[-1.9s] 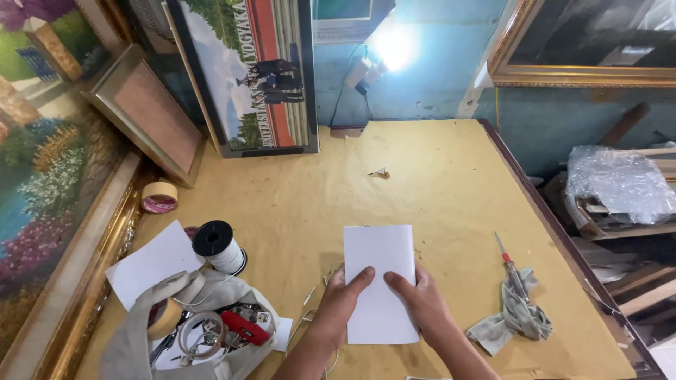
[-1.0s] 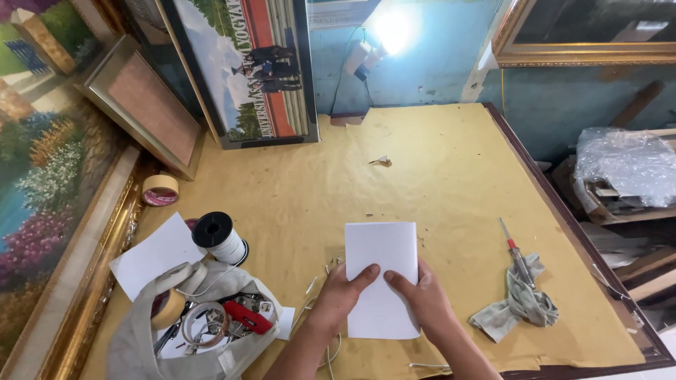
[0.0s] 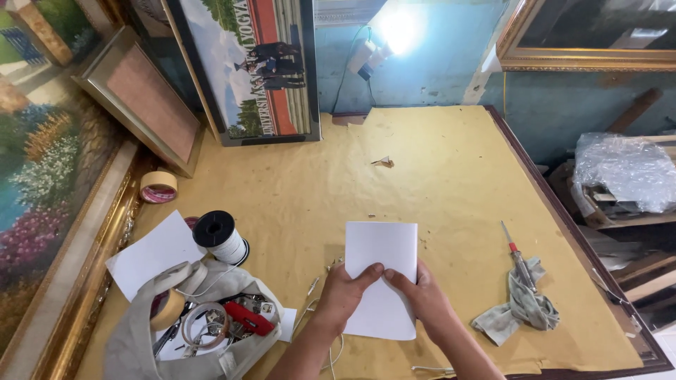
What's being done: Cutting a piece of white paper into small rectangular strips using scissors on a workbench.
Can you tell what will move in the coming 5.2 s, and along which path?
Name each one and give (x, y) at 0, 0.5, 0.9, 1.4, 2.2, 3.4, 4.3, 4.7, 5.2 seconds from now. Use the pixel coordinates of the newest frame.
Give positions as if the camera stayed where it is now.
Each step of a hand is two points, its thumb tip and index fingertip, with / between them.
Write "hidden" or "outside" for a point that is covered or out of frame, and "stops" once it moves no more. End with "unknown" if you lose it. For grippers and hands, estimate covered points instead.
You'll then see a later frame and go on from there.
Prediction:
white paper sheet: (380, 279) (378, 285) (372, 282) (363, 265) (359, 265) (366, 278) (321, 255) (314, 255) (315, 252)
black-handled scissors: hidden (418, 311) (418, 311) (418, 311) (418, 311) (418, 311) (391, 285) (386, 280) (381, 288)
left hand: (381, 265)/(382, 267) (378, 269)/(378, 267) (370, 265)/(372, 266) (358, 250)/(357, 247) (352, 249)/(353, 250) (360, 263)/(359, 263) (308, 247)/(317, 252) (302, 247)/(310, 252) (302, 245)/(310, 251)
right hand: (387, 270)/(390, 260) (392, 265)/(392, 257) (401, 248)/(391, 250) (384, 282)/(378, 283) (389, 289)/(403, 296) (419, 265)/(408, 278) (396, 298)/(385, 303) (393, 293)/(385, 305) (405, 289)/(381, 322)

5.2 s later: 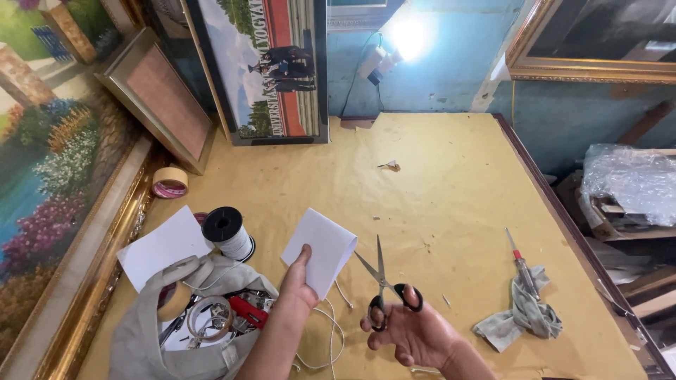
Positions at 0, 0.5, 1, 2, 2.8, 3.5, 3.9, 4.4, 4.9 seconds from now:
white paper sheet: (320, 251) (331, 252) (330, 251) (343, 252) (347, 255) (376, 267) (353, 258) (338, 245) (318, 237)
black-handled scissors: (383, 283) (385, 273) (382, 277) (390, 283) (390, 282) (424, 248) (411, 259) (387, 263) (375, 290)
left hand: (307, 244)/(315, 249) (318, 242)/(329, 246) (316, 239)/(326, 246) (333, 242)/(339, 245) (338, 243)/(343, 247) (366, 276)/(360, 277) (350, 267)/(354, 257) (335, 249)/(337, 241) (312, 237)/(320, 240)
right hand: (407, 288)/(382, 320) (405, 276)/(385, 307) (397, 286)/(388, 310) (401, 285)/(389, 308) (400, 282)/(391, 303) (421, 248)/(408, 264) (401, 276)/(408, 264) (376, 279)/(380, 268) (395, 309)/(378, 329)

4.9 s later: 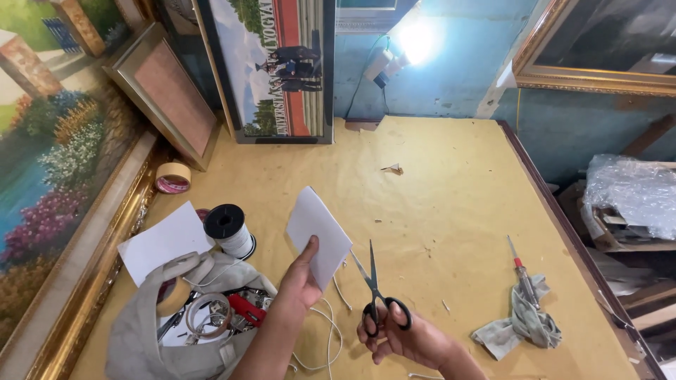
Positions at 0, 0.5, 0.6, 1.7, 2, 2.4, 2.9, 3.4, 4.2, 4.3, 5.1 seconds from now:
white paper sheet: (319, 236) (332, 239) (330, 238) (330, 240) (331, 239) (344, 241) (352, 254) (315, 263) (313, 269) (306, 265) (386, 273)
black-handled scissors: (375, 291) (373, 285) (372, 285) (368, 293) (368, 294) (380, 302) (386, 301) (354, 300) (352, 301) (353, 305) (436, 264)
left hand: (313, 237)/(321, 240) (325, 244)/(332, 239) (324, 243)/(329, 237) (326, 248)/(330, 235) (327, 249)/(331, 234) (336, 244)/(325, 236) (347, 259)/(336, 261) (309, 270)/(299, 257) (308, 273)/(299, 261) (301, 270)/(292, 259) (379, 282)/(349, 272)
right hand: (394, 311)/(376, 331) (388, 301)/(371, 320) (384, 303)/(373, 320) (379, 314)/(369, 332) (377, 319)/(370, 332) (375, 314)/(386, 327) (377, 305)/(383, 329) (349, 300)/(352, 320) (349, 301)/(350, 326) (355, 305)/(346, 338) (425, 271)/(425, 275)

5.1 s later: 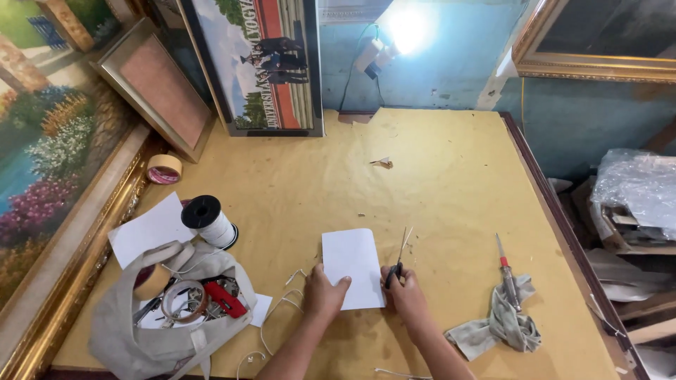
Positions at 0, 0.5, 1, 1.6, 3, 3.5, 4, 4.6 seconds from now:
white paper sheet: (353, 269) (356, 250) (355, 261) (328, 270) (367, 261) (353, 240) (360, 236) (360, 235)
black-handled scissors: (400, 262) (424, 265) (415, 250) (397, 260) (426, 248) (414, 271) (366, 287) (365, 285)
left hand: (348, 277)/(321, 266) (341, 270)/(336, 266) (342, 281)/(321, 252) (293, 256)/(305, 253) (354, 269)/(341, 249) (341, 247)/(328, 230) (345, 242)/(334, 223) (345, 241)/(334, 221)
right hand: (386, 268)/(390, 272) (414, 271)/(412, 273) (394, 266)/(417, 254) (374, 268)/(397, 261) (411, 260)/(421, 253) (403, 273)/(394, 271) (366, 300)/(366, 311) (361, 296)/(363, 314)

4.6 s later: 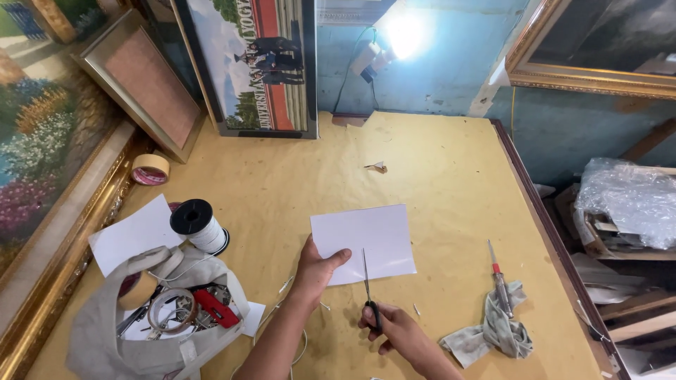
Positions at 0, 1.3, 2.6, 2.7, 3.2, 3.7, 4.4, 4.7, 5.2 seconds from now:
white paper sheet: (363, 245) (369, 264) (362, 252) (353, 248) (328, 228) (361, 254) (375, 269) (374, 269) (384, 276)
white paper sheet: hidden hidden (354, 285) (377, 301) (375, 328) stops
black-handled scissors: (369, 296) (425, 260) (430, 260) (433, 260) (433, 258) (364, 294) (404, 256) (400, 260) (422, 246)
left hand: (348, 251)/(336, 230) (354, 265)/(345, 251) (311, 238)/(316, 245) (340, 255)/(329, 250) (296, 238)/(300, 229) (367, 252)/(369, 262) (371, 258)/(377, 260) (364, 254)/(370, 255) (376, 260)/(383, 266)
right hand: (365, 307)/(367, 325) (410, 275)/(434, 264) (411, 266)/(426, 261) (416, 272)/(436, 265) (412, 272)/(438, 261) (358, 324)/(370, 282) (387, 274)/(408, 259) (382, 276)/(403, 259) (403, 257)/(417, 248)

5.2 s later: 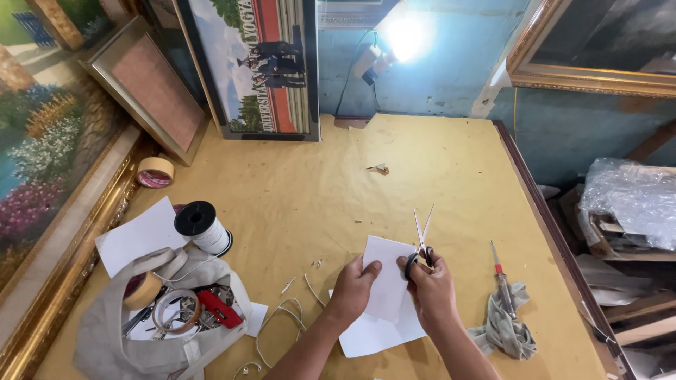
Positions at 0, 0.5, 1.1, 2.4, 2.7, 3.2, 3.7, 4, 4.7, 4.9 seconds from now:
white paper sheet: (386, 277) (374, 267) (359, 261) (341, 247) (338, 246) (354, 252) (360, 253) (348, 248) (355, 253) (334, 243)
black-handled scissors: (423, 247) (406, 250) (391, 255) (375, 278) (371, 280) (380, 273) (387, 275) (385, 272) (398, 254) (386, 263)
left hand: (377, 261)/(385, 267) (365, 253)/(372, 251) (348, 247)/(354, 250) (327, 242)/(333, 238) (324, 240)/(330, 236) (341, 245)/(348, 244) (349, 243)/(355, 244) (333, 240)/(339, 236) (334, 244)/(360, 243) (338, 245)/(337, 235)
right hand: (404, 258)/(418, 249) (390, 261)/(406, 247) (376, 275)/(391, 259) (391, 281)/(373, 310) (380, 287)/(379, 314) (390, 279)/(376, 302) (392, 277)/(386, 299) (397, 277)/(378, 299) (378, 272)/(395, 258) (375, 278)/(368, 278)

